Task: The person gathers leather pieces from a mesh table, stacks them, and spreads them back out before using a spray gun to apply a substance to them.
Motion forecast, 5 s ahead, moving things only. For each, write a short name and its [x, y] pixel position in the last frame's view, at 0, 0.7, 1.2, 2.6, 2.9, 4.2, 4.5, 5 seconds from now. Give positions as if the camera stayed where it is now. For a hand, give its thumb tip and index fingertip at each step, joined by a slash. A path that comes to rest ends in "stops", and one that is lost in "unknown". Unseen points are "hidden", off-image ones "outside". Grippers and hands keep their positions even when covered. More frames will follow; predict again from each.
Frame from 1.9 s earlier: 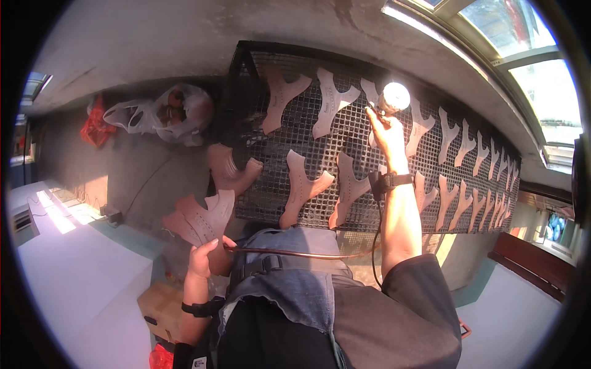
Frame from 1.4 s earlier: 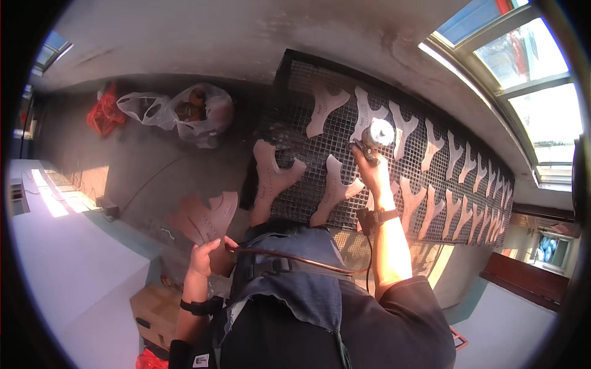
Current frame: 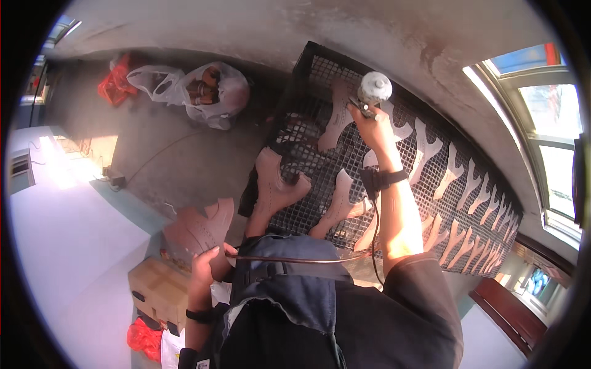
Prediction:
spray gun with silver cup: [372, 93] [370, 155] [414, 111] [387, 305] [393, 322] [432, 345] [468, 317] [509, 253]
orange air hose: [305, 261] [296, 268] [309, 259] [309, 300] [339, 308] [424, 306] [447, 296] [465, 289]
Y-shaped leather piece: [192, 233] [191, 225] [195, 229] [308, 256] [377, 276] [460, 287] [476, 271] [456, 293]
Y-shaped leather piece: [210, 229] [208, 222] [212, 225] [316, 263] [376, 281] [458, 291] [475, 274] [457, 291]
left hand: [215, 249]/[230, 249] [211, 245]/[225, 245] [216, 248]/[229, 248] [303, 278]/[302, 280] [361, 291]/[357, 292] [451, 293]/[448, 293] [468, 282]/[466, 284] [454, 296]/[453, 296]
right hand: [351, 107]/[358, 112] [348, 170]/[357, 173] [390, 118]/[396, 122] [367, 301]/[364, 302] [381, 319]/[381, 314] [425, 337]/[422, 337] [462, 312]/[460, 311] [505, 254]/[504, 251]

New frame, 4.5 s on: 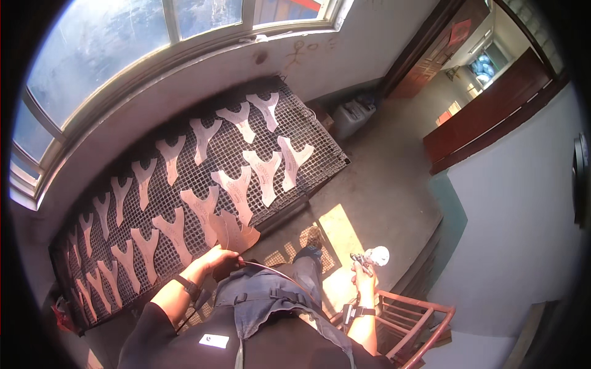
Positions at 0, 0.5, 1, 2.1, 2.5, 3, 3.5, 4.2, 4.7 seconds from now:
spray gun with silver cup: [373, 258] [322, 119] [296, 105] [288, 119] [300, 107] stops
orange air hose: [291, 280] [315, 240] [314, 187] [312, 192] [323, 179] [323, 179] [323, 179] [323, 179] hidden
Y-shaped leather piece: [229, 232] [215, 293] hidden hidden [279, 266] [351, 309] [348, 323] [344, 331] [307, 360]
Y-shaped leather piece: [237, 235] [223, 286] hidden hidden [281, 259] [349, 303] [346, 318] [342, 325] [303, 354]
Y-shaped leather piece: [293, 160] [293, 160] [293, 160] [293, 160] [293, 160] [286, 168] [260, 176] [203, 213] [176, 235]
Y-shaped leather piece: [236, 189] [236, 189] [236, 189] [236, 189] [236, 189] [236, 189] [236, 189] [200, 217] hidden
Y-shaped leather piece: [203, 208] [203, 208] [203, 208] [203, 208] [203, 208] [203, 208] [203, 208] [203, 208] [172, 238]
left hand: [236, 256]/[240, 260] [245, 290]/[253, 288] unknown
right hand: [355, 263]/[355, 264] [312, 133]/[309, 131] [288, 120]/[288, 116] [290, 142]/[287, 137] [312, 134]/[307, 127] [295, 174]/[286, 174] [265, 186]/[258, 185] [213, 214]/[205, 219] [182, 243]/[177, 248]

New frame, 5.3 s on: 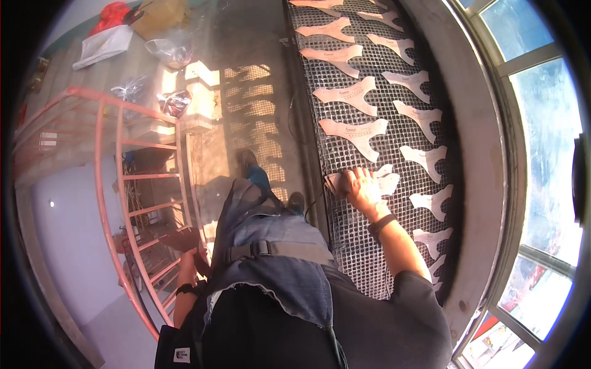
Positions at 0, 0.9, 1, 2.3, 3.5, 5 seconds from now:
Y-shaped leather piece: [180, 241] [167, 132] [168, 133] [205, 63] [175, 57] [200, 18]
Y-shaped leather piece: [187, 240] [173, 133] [173, 134] [210, 66] [179, 59] [203, 19]
Y-shaped leather piece: [362, 183] [360, 141] [359, 142] [361, 132] [331, 28] outside
Y-shaped leather piece: [356, 133] [361, 144] [361, 144] hidden hidden hidden
left hand: [194, 248]/[201, 248] [177, 145]/[182, 148] [177, 143]/[183, 147] [203, 76]/[206, 81] [180, 65]/[184, 69] [201, 24]/[204, 27]
right hand: [352, 188]/[349, 175] [349, 148]/[351, 133] [350, 148]/[352, 134] [346, 136]/[348, 127] [322, 35]/[323, 32] outside

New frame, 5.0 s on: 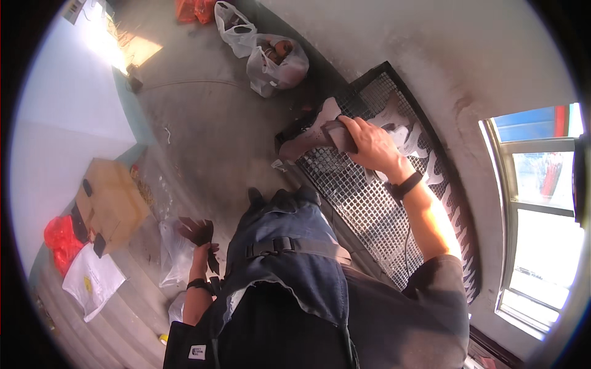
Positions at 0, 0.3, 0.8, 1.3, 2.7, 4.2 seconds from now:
Y-shaped leather piece: [194, 232] [186, 211] [186, 209] [193, 187] [341, 200] [424, 275]
Y-shaped leather piece: [200, 232] [190, 212] [191, 209] [206, 185] [370, 211] [427, 296]
left hand: [208, 243]/[214, 242] [197, 225]/[202, 223] [197, 221]/[202, 221] [211, 201]/[217, 206] [354, 238]/[356, 231] [252, 241]/[254, 231]
right hand: [354, 152]/[344, 120] [312, 144]/[291, 133] [328, 159]/[343, 122] [329, 146]/[337, 128] [364, 222]/[362, 218] [410, 297]/[415, 304]

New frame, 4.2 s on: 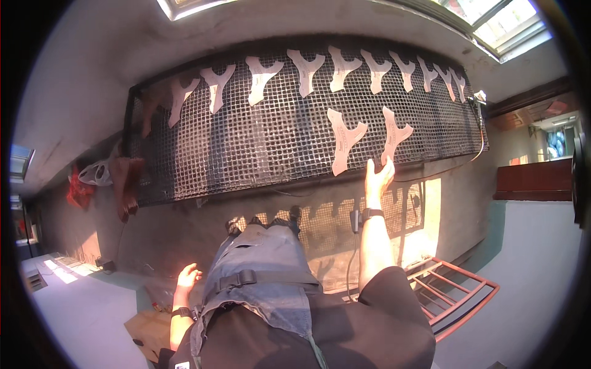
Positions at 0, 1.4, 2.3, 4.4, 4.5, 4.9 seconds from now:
spray gun with silver cup: [479, 97] [479, 97] [479, 97] [458, 128] [456, 129] [452, 141]
orange air hose: [478, 152] [478, 152] [478, 152] [418, 203] [419, 203] [405, 214]
left hand: [196, 271]/[196, 263] [351, 192]/[357, 187] [444, 121]/[443, 121] [409, 218]/[410, 226] [407, 218]/[407, 227] [373, 209]/[374, 219]
right hand: [370, 160]/[389, 157] [358, 303]/[355, 301] [459, 221]/[455, 222] [449, 133]/[445, 136] [445, 135]/[442, 139] [437, 153]/[436, 158]

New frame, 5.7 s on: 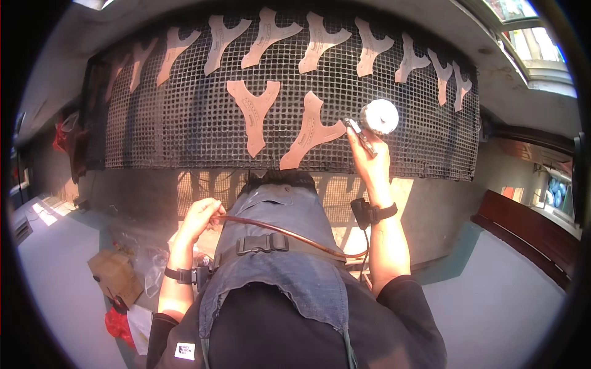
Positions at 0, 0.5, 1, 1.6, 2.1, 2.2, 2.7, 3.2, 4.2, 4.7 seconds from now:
spray gun with silver cup: [376, 121] [384, 124] [367, 90] [331, 155] [336, 179] [336, 167] [396, 132] [354, 149] [303, 59] [255, 63]
orange air hose: [294, 235] [295, 236] [288, 232] [270, 245] [267, 245] [269, 243] [289, 237] [264, 236] [269, 210] [263, 215]
left hand: [219, 202]/[222, 212] [220, 202]/[224, 211] [215, 207]/[221, 214] [208, 210]/[212, 217] [208, 208]/[212, 215] [209, 207]/[214, 214] [216, 202]/[221, 210] [198, 208]/[205, 214] [197, 211]/[206, 214] [199, 224]/[208, 225]
right hand: [351, 135]/[356, 135] [359, 133]/[363, 139] [340, 105]/[345, 110] [304, 178]/[312, 178] [309, 198]/[317, 200] [312, 188]/[320, 189] [370, 144]/[371, 146] [323, 165]/[325, 165] [276, 82]/[290, 86] [240, 90]/[255, 89]

